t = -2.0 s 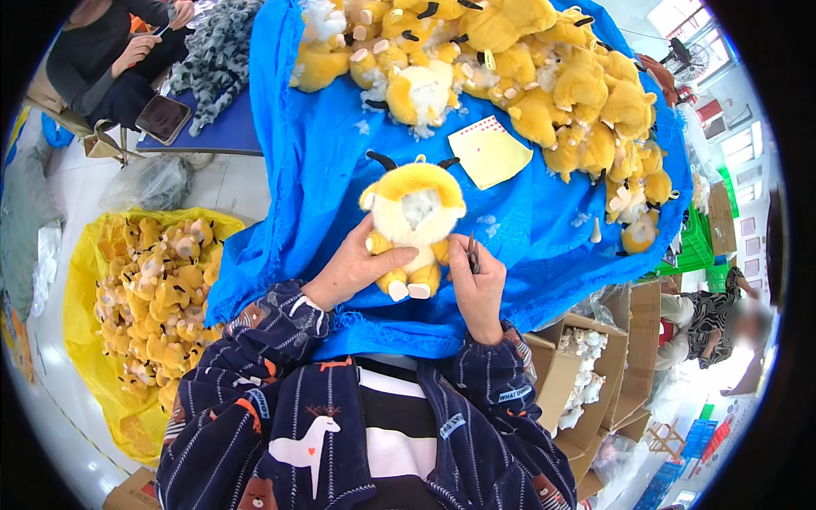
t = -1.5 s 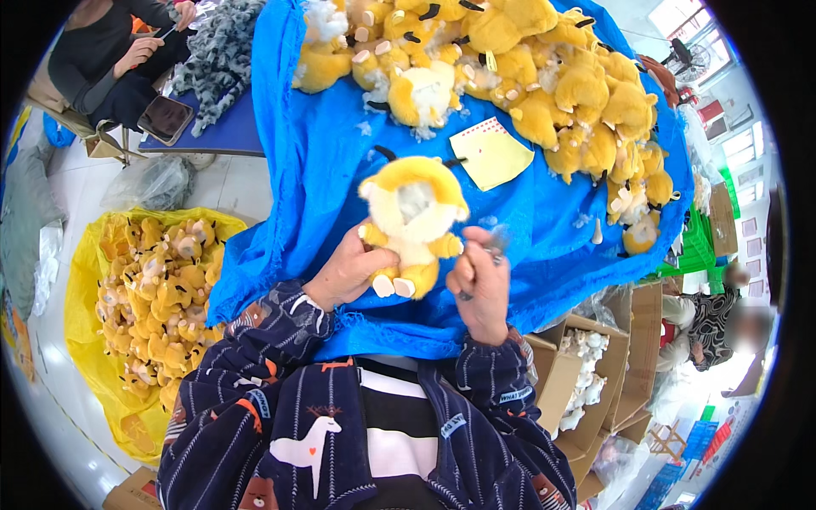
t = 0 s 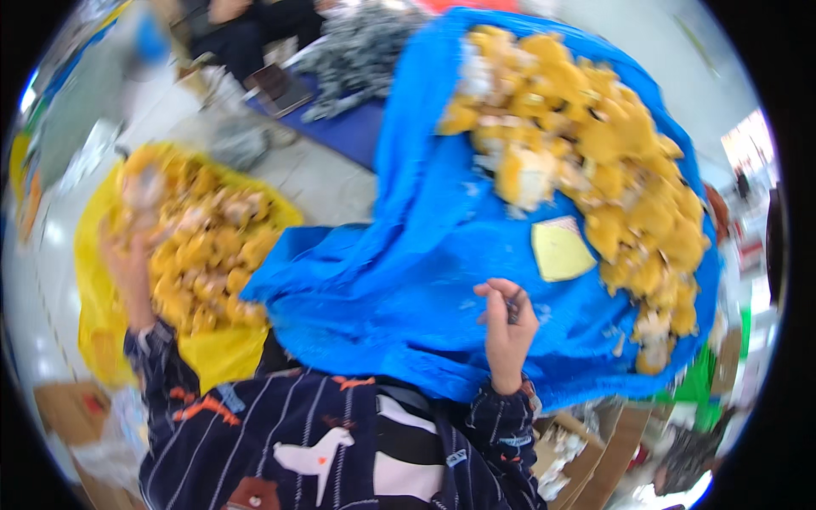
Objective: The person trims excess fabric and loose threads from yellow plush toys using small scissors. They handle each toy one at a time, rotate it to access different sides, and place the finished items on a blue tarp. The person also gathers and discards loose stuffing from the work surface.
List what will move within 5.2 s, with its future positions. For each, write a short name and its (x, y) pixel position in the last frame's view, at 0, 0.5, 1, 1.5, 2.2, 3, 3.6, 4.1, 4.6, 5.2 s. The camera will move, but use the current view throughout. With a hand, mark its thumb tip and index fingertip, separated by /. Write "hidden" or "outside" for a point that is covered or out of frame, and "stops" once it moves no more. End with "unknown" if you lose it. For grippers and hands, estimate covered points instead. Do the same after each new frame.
yellow plush toy: (525, 173) (525, 173) (533, 181) (542, 274) (533, 272) (529, 278) (519, 276) (527, 276) (521, 275) (520, 278)
small scissors (thread snips): (513, 307) (486, 308) (537, 294) (585, 306) (567, 328) (553, 340) (538, 337) (546, 333) (547, 334) (525, 336)
left hand: (146, 233)/(124, 215) (487, 242)/(503, 216) (506, 197)/(514, 182) (491, 273)/(527, 269) (519, 290)/(507, 209) (521, 219)/(530, 208) (503, 279)/(510, 263) (506, 271)/(525, 257) (500, 242)/(507, 224) (516, 294)/(532, 258)
right hand: (492, 293)/(490, 281) (479, 305)/(481, 304) (528, 288)/(537, 279) (565, 291)/(567, 272) (554, 311)/(548, 306) (540, 320)/(545, 317) (527, 314)/(533, 312) (532, 313)/(536, 312) (534, 313)/(538, 311) (516, 314)/(523, 312)

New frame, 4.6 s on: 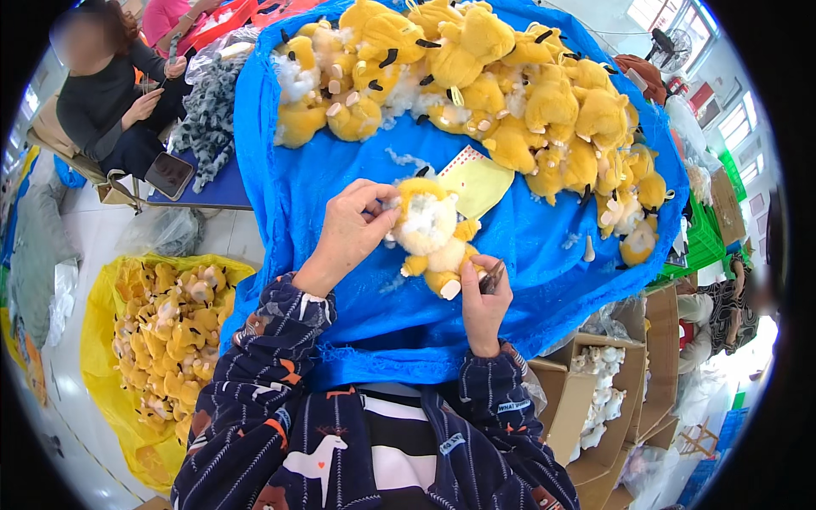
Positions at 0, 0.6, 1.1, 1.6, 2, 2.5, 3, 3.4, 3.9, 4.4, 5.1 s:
yellow plush toy: (431, 233) (432, 236) (429, 234) (388, 259) (394, 281) (399, 282) (394, 279) (400, 275) (396, 269) (401, 281) (389, 286)
small scissors (thread snips): (492, 277) (470, 289) (492, 285) (425, 316) (463, 250) (469, 225) (446, 176) (423, 160) (415, 290) (457, 278) (411, 270)
tuft of white stuffing: hidden hidden hidden (421, 208) (434, 260) (429, 238) (434, 182) (414, 164) (400, 284) hidden hidden
left hand: (395, 213)/(395, 193) (438, 253)/(437, 212) (390, 255)/(369, 209) (376, 254)/(381, 238) (385, 285)/(387, 253) (394, 285)/(393, 257) (390, 291)/(394, 248) (394, 289)/(398, 260) (395, 273)/(398, 251) (399, 286)/(393, 257) (394, 285)/(393, 265)
right hand: (467, 263)/(472, 259) (448, 272)/(456, 267) (464, 273)/(470, 266) (409, 309)/(414, 295) (436, 257)/(428, 251) (431, 239)/(430, 232) (430, 185)/(431, 181) (412, 167)/(413, 160) (407, 288)/(407, 273) (428, 270)/(436, 260) (403, 276)/(410, 270)

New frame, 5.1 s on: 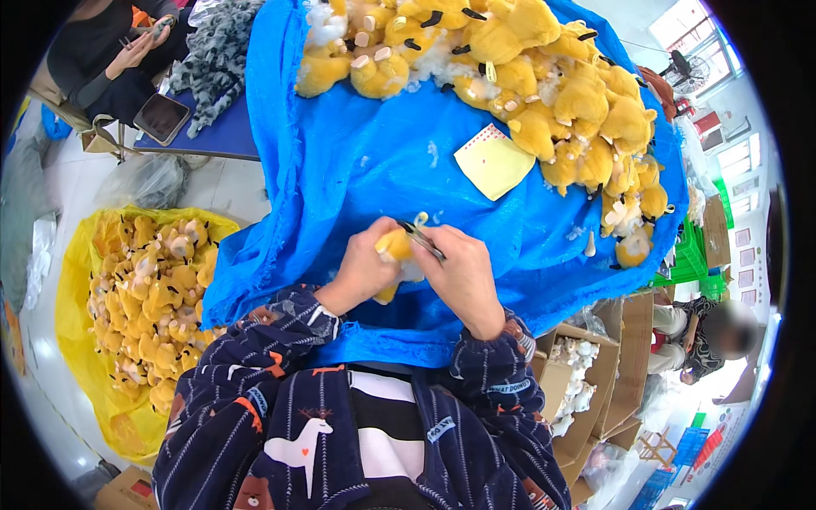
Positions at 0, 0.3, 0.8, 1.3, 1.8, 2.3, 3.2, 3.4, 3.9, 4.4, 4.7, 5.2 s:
yellow plush toy: (395, 255) (403, 249) (396, 256) (412, 253) (417, 259) (409, 258) (411, 263) (404, 266) (416, 263) (413, 263) (423, 271) (412, 259)
small scissors (thread snips): (423, 241) (428, 253) (435, 257) hidden hidden hidden hidden hidden hidden (411, 283) (425, 288) (419, 274)
left hand: (399, 254)/(399, 233) (405, 249)/(397, 228) (397, 243)/(390, 226) (409, 250)/(407, 237) (423, 263)/(416, 243) (408, 265)/(409, 240) (411, 246)/(412, 229) (397, 238)/(402, 249) (415, 290)/(418, 244) (404, 289)/(408, 243) (401, 297)/(416, 252) (409, 281)/(411, 234)
right hand: (414, 247)/(421, 242) (414, 251)/(417, 244) (406, 262)/(422, 236) (420, 248)/(434, 230) (422, 247)/(434, 239) (419, 253)/(429, 240) (414, 254)/(428, 246) (416, 256)/(431, 244) (433, 250)/(441, 229) (409, 297)/(409, 272) (408, 302)/(404, 278) (412, 284)/(427, 252)

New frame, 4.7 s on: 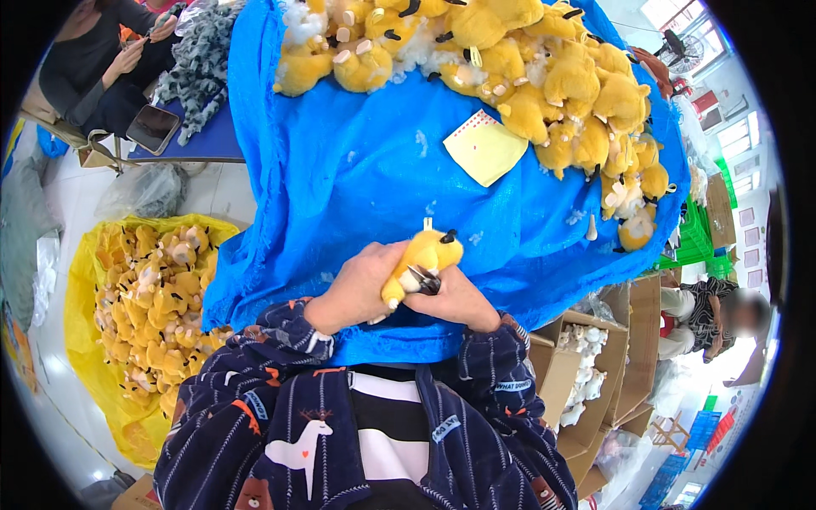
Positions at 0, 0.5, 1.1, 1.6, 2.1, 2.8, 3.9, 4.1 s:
yellow plush toy: (420, 263) (406, 250) (409, 251) (408, 257) (408, 217) (393, 192) (393, 201) (394, 204)
small scissors (thread snips): (422, 279) (414, 266) (414, 265) (439, 228) (455, 246) (464, 287) (445, 271) (455, 253)
left hand: (399, 290)/(412, 243) (405, 273)/(405, 226) (411, 272)/(409, 227) (408, 276)/(410, 231) (403, 228)/(407, 199) (387, 193)/(403, 183) (401, 224)/(405, 195) (400, 226)/(398, 194)
right hand: (405, 294)/(400, 270) (408, 276)/(421, 242) (402, 282)/(408, 259) (429, 234)/(432, 222) (437, 243)/(441, 230) (434, 266)/(440, 248) (419, 260)/(437, 250) (434, 242)/(437, 247)

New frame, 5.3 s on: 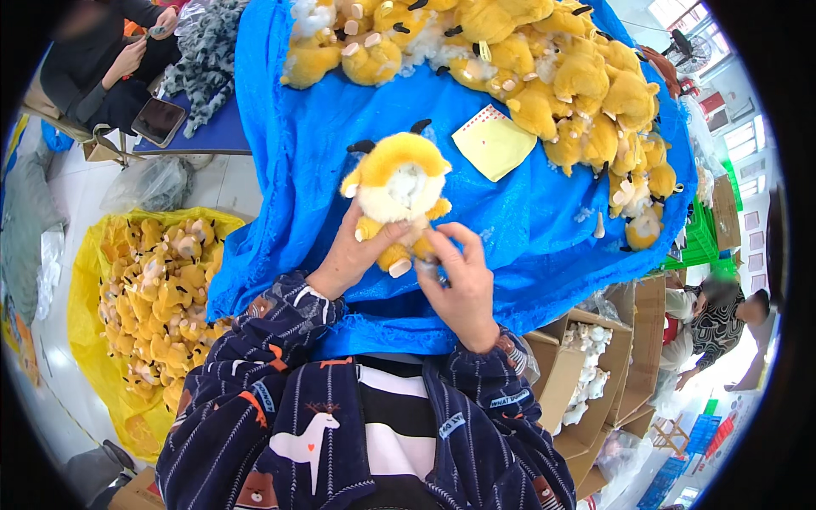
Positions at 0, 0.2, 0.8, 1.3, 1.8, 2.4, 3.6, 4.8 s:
yellow plush toy: (400, 198) (396, 194) (404, 231) (33, 323) hidden hidden hidden hidden
yellow plush toy: (533, 111) (533, 111) (533, 111) (533, 111) (566, 111) (418, 217) (418, 252) (426, 246)
small scissors (thread snips): (431, 270) (417, 277) (500, 193) (548, 141) (612, 143) (416, 304) (488, 256) (490, 243)
left hand: (402, 226)/(395, 189) (399, 219)/(397, 187) (411, 253)/(406, 218) (141, 295)/(143, 211) (379, 242)/(403, 227) (414, 244)/(418, 211) (412, 279)/(417, 230) (395, 232)/(402, 208)
right hand: (423, 263)/(429, 235) (410, 279)/(410, 257) (423, 222)/(437, 203) (537, 143)/(548, 126) (577, 133)/(581, 123) (409, 296)/(402, 274) (453, 252)/(459, 225) (466, 244)/(459, 236)

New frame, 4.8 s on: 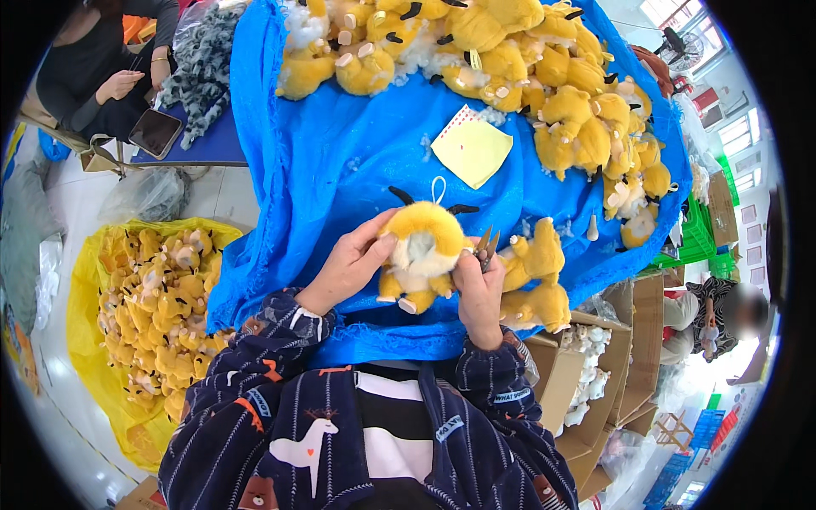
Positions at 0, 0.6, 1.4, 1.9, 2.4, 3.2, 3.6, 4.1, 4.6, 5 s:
yellow plush toy: (422, 252) (421, 259) (426, 244) (408, 263) (406, 264) (395, 200) (395, 203) (396, 202) (396, 206) (385, 212)
small scissors (thread snips): (486, 249) (483, 244) (482, 245) (464, 250) (459, 245) (483, 302) (451, 299) (441, 269) (459, 280) (410, 294)
left hand: (391, 240)/(398, 216) (384, 201)/(392, 198) (412, 247)/(404, 212) (413, 249)/(411, 228) (405, 245)/(407, 224) (398, 218)/(408, 199) (391, 210)/(414, 211) (388, 207)/(416, 209) (397, 220)/(416, 214) (389, 240)/(387, 215)
right hand: (462, 250)/(455, 243) (469, 247)/(459, 248) (461, 247)/(449, 233) (442, 258)/(435, 249) (442, 251)/(434, 248) (451, 280)/(459, 263) (424, 275)/(432, 268) (431, 274)/(448, 248) (426, 280)/(450, 248) (407, 292)/(421, 266)

